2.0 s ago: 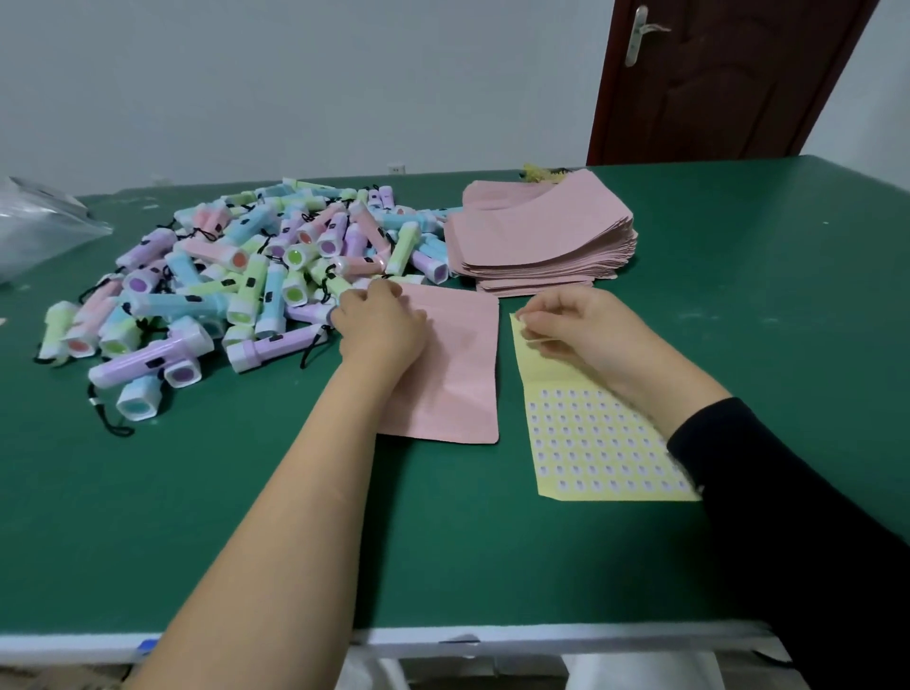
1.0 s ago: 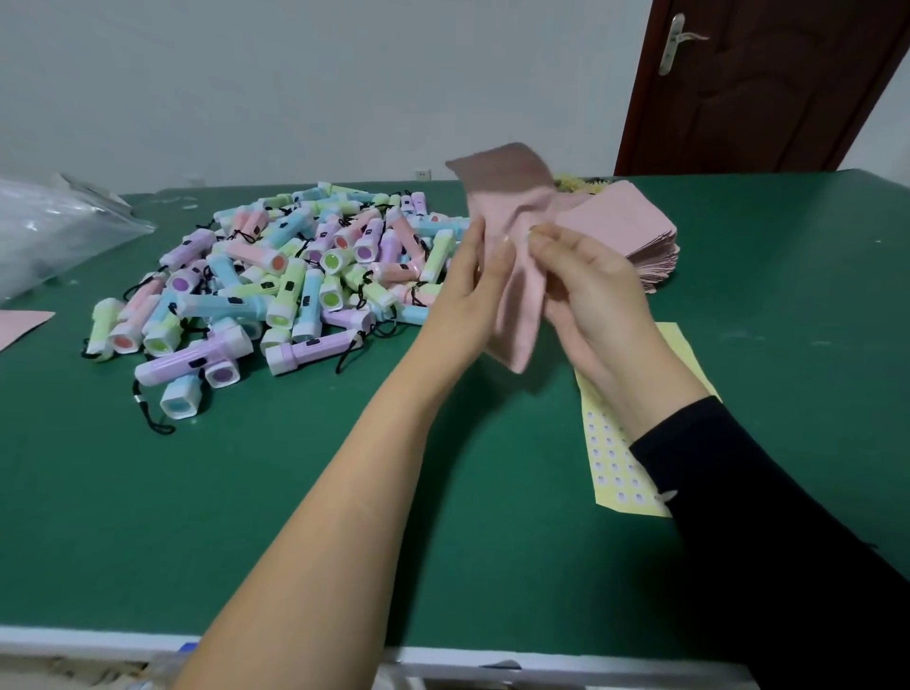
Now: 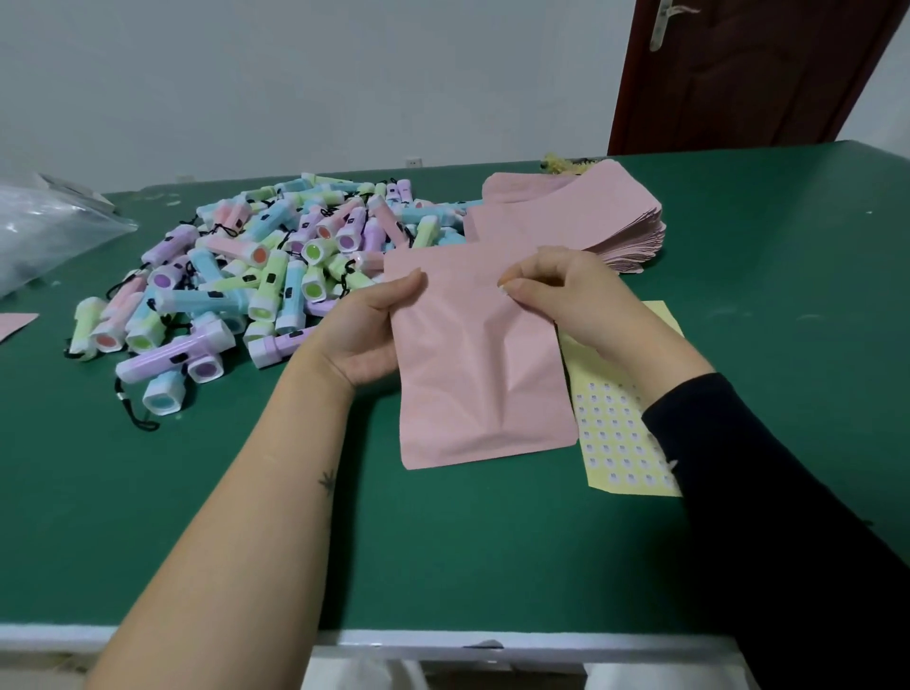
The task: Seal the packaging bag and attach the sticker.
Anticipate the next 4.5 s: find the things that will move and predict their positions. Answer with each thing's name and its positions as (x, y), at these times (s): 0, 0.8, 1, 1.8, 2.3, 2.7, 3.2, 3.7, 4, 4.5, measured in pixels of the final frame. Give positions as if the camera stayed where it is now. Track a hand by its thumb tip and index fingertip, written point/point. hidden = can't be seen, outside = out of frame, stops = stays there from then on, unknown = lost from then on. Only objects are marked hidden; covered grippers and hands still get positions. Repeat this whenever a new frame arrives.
pink zip pouch: (479, 356) (474, 352) (477, 345) (454, 309) (454, 258) (432, 240) (432, 266) (457, 276) (458, 275) (593, 154)
small round sticker: (502, 287) (499, 286) (498, 286) (467, 257) (471, 209) (434, 188) (417, 217) (424, 234) (421, 237) hidden
left hand: (427, 281)/(460, 279) (423, 274)/(456, 273) (424, 271)/(453, 268) (397, 255)/(416, 246) (432, 270)/(434, 251) (421, 262)/(413, 236) (368, 252)/(366, 259) (368, 253)/(376, 261) (366, 251)/(375, 269) (383, 253)/(386, 245)
right hand: (504, 287)/(495, 286) (499, 288)/(497, 252) (502, 264)/(525, 249) (484, 298)/(484, 304) (511, 270)/(504, 266) (492, 268)/(486, 267) (481, 302)/(479, 282) (511, 295)/(504, 274) (513, 289)/(508, 269) (641, 189)/(638, 181)

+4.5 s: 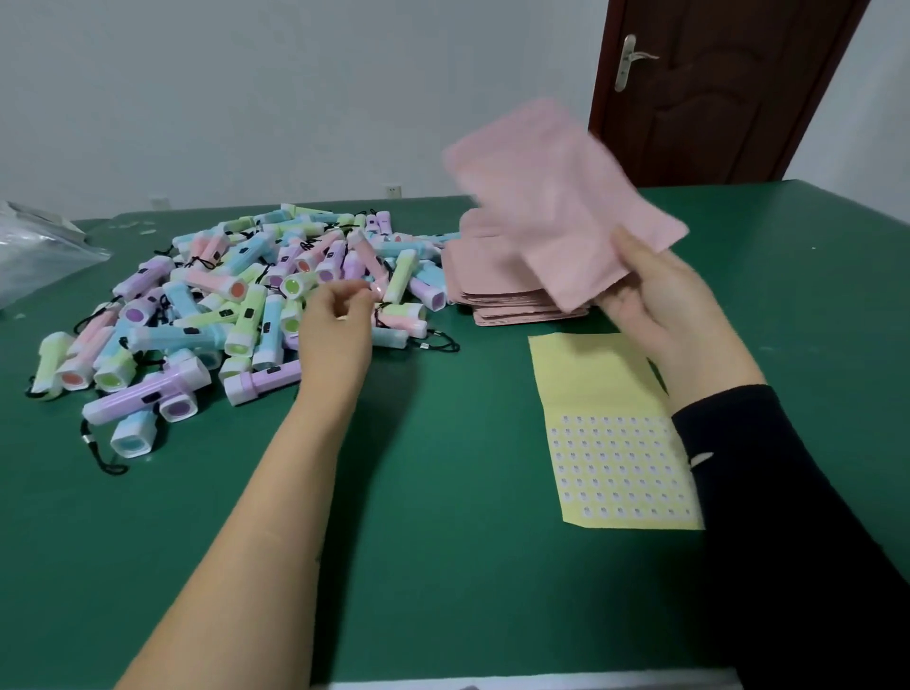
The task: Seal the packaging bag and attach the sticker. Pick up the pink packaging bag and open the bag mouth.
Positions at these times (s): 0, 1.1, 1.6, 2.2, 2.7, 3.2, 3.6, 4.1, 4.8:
pink zip pouch: (563, 203) (674, 273) (677, 283) stops
pink zip pouch: (500, 263) (500, 263) (500, 263) (531, 246) (506, 231) (434, 248) (430, 293) (445, 264) (448, 259)
left hand: (365, 290)/(367, 281) (568, 423)/(567, 386) (575, 415)/(565, 367) (521, 383)/(519, 342) (514, 381)/(506, 335) (390, 293)/(396, 290) (402, 305)/(369, 292) (466, 304)/(445, 299) (439, 284)/(439, 259)
right hand: (609, 233)/(605, 225) (682, 294)/(673, 264) (644, 270)/(644, 227) (551, 291)/(537, 291) (514, 240)/(519, 248) (505, 229)/(488, 219) (479, 278)/(457, 258) (464, 294)/(445, 268) (464, 280)/(450, 276)

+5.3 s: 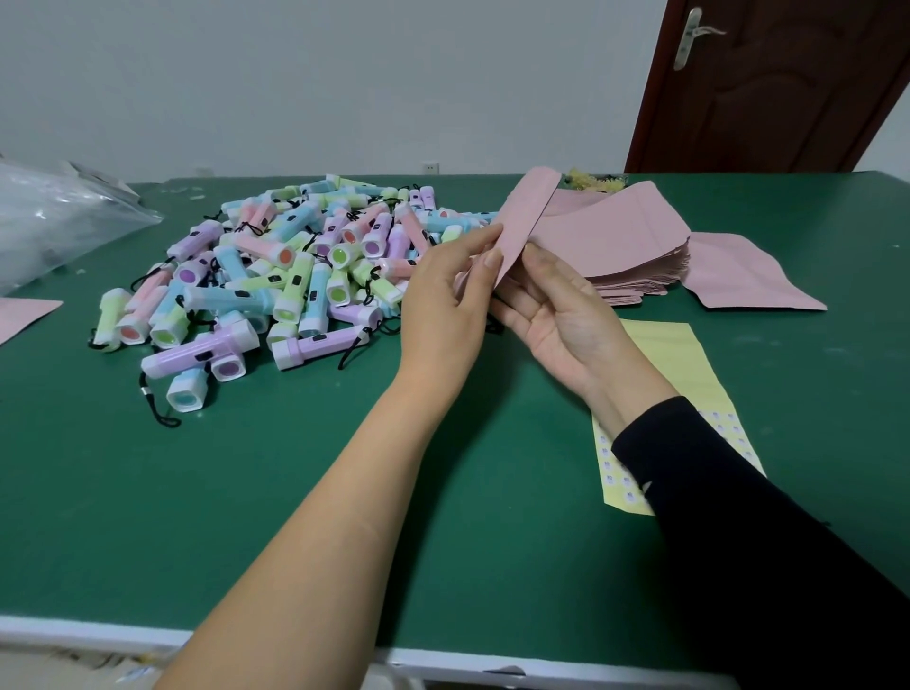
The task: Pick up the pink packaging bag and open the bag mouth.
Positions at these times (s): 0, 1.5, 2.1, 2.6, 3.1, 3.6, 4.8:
pink zip pouch: (518, 225) (544, 202) (519, 214) (514, 215) (473, 232) (471, 239) (485, 260)
left hand: (485, 253)/(497, 227) (501, 254)/(507, 238) (500, 254)/(504, 233) (494, 261)/(510, 257) (485, 265)/(494, 267) (483, 277)/(482, 310) (476, 303)/(472, 209)
right hand: (518, 255)/(496, 244) (529, 241)/(522, 231) (532, 236)/(526, 229) (520, 253)/(516, 234) (513, 265)/(488, 241) (506, 284)/(494, 260) (503, 307)/(497, 243)

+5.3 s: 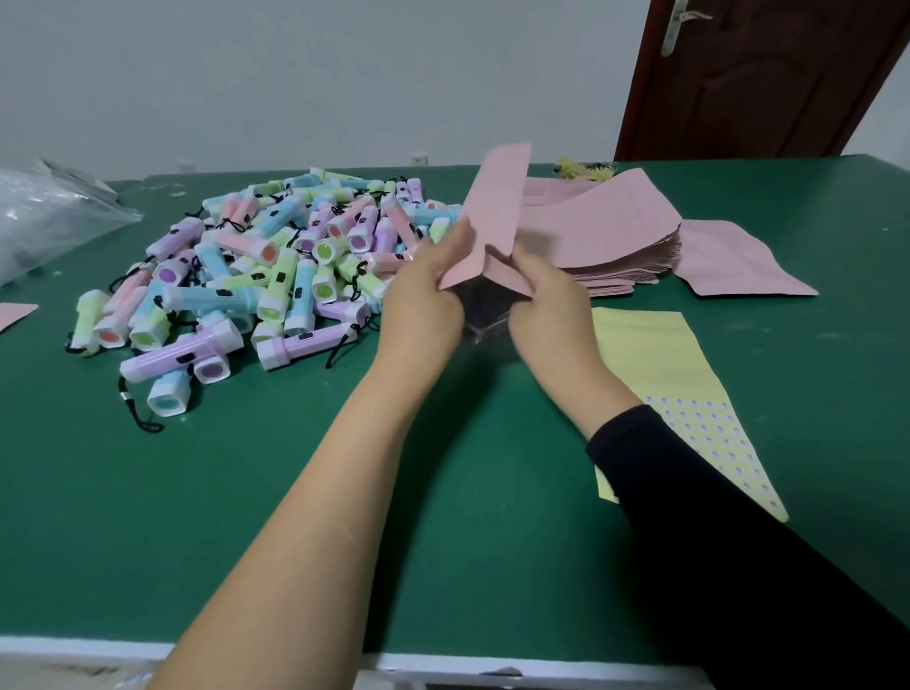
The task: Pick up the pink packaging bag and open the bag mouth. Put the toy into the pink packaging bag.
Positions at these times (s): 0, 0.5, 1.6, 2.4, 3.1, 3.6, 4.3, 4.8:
pink zip pouch: (492, 239) (498, 240) (490, 255) (457, 259) (489, 261) (483, 253) (416, 223) (255, 222)
purple toy flashlight: (307, 343) (307, 343) (307, 343) (307, 343) (307, 343) (307, 343) (307, 343) (352, 303)
left hand: (433, 309)/(464, 223) (507, 301)/(518, 279) (504, 257)/(562, 274) (441, 234)/(518, 245) (487, 259)/(517, 248) (476, 246)/(524, 246) (412, 210)/(452, 210) (174, 210)/(299, 186)
right hand: (531, 311)/(496, 235) (529, 311)/(511, 213) (548, 294)/(518, 229) (501, 259)/(501, 245) (483, 317)/(477, 308) (476, 317)/(479, 300) (445, 285)/(438, 238) (329, 356)/(311, 326)

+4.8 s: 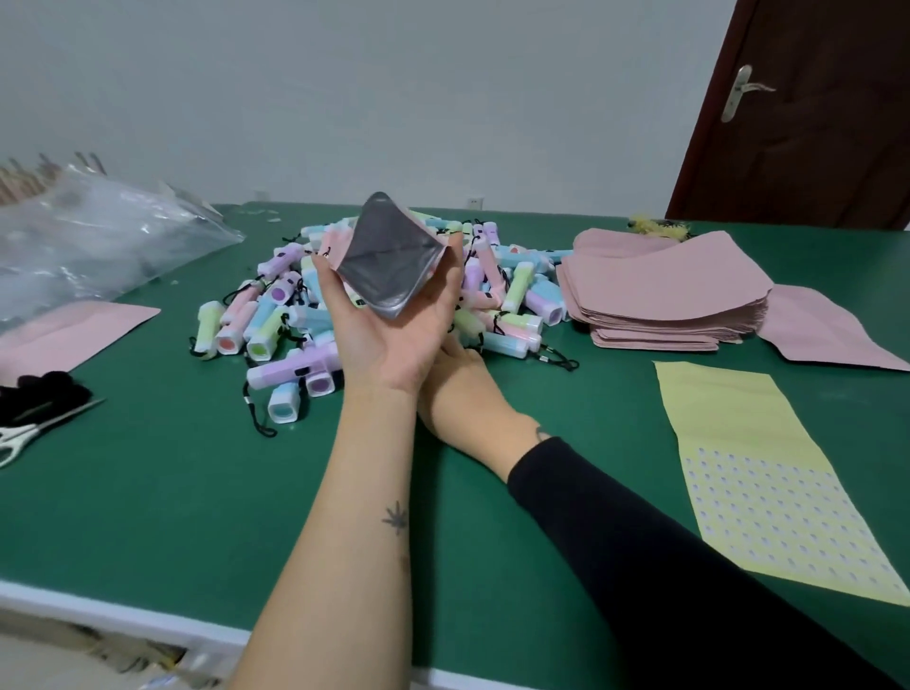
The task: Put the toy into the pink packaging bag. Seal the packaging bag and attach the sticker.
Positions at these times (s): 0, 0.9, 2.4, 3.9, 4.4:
pink zip pouch: (387, 256) (548, 267) (618, 247) (564, 349) (567, 358)
purple toy flashlight: (463, 336) (624, 244) hidden hidden hidden
left hand: (330, 242)/(425, 227) (508, 236)/(606, 247) (526, 249)/(519, 268) (561, 325)/(547, 324) (569, 325)/(546, 327)
right hand: (421, 382)/(405, 351) (620, 259)/(646, 208) (655, 278)/(638, 283) (576, 329)/(573, 325) (570, 333)/(567, 332)

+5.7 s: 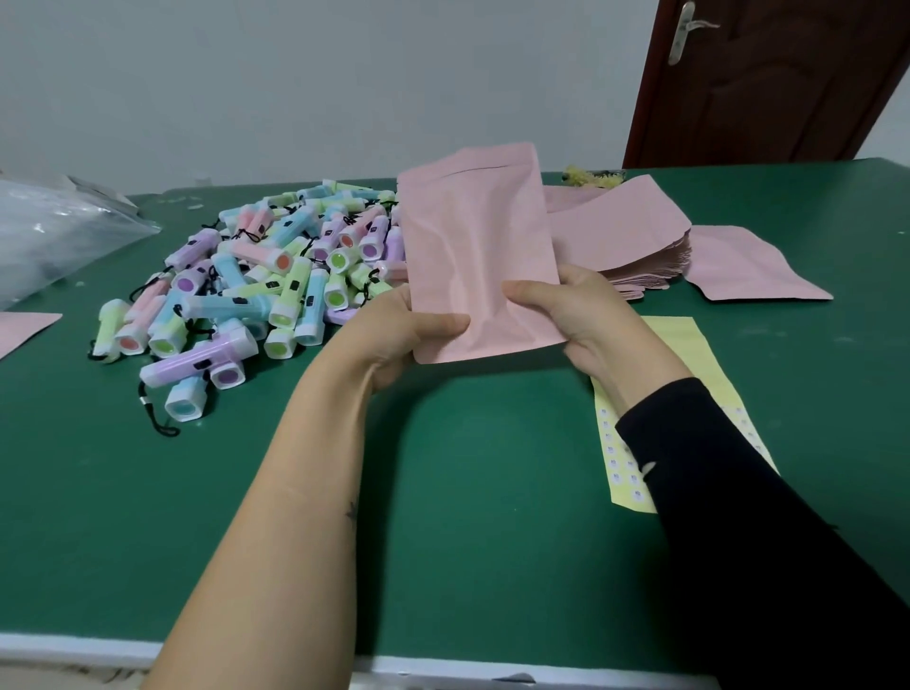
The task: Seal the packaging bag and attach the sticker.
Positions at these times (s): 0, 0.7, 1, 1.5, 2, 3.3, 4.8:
pink zip pouch: (479, 253) (490, 268) (477, 291) (485, 300) (489, 317) (487, 326) (500, 335)
left hand: (464, 326)/(467, 301) (483, 315)/(480, 294) (474, 302)/(468, 289) (480, 284)/(472, 285) (487, 271)/(477, 291) (482, 289)/(466, 291) (436, 259)/(436, 256)
right hand: (497, 291)/(506, 278) (492, 280)/(501, 283) (477, 296)/(489, 286) (487, 267)/(490, 270) (491, 283)/(488, 284) (486, 292)/(500, 284) (492, 311)/(512, 292)

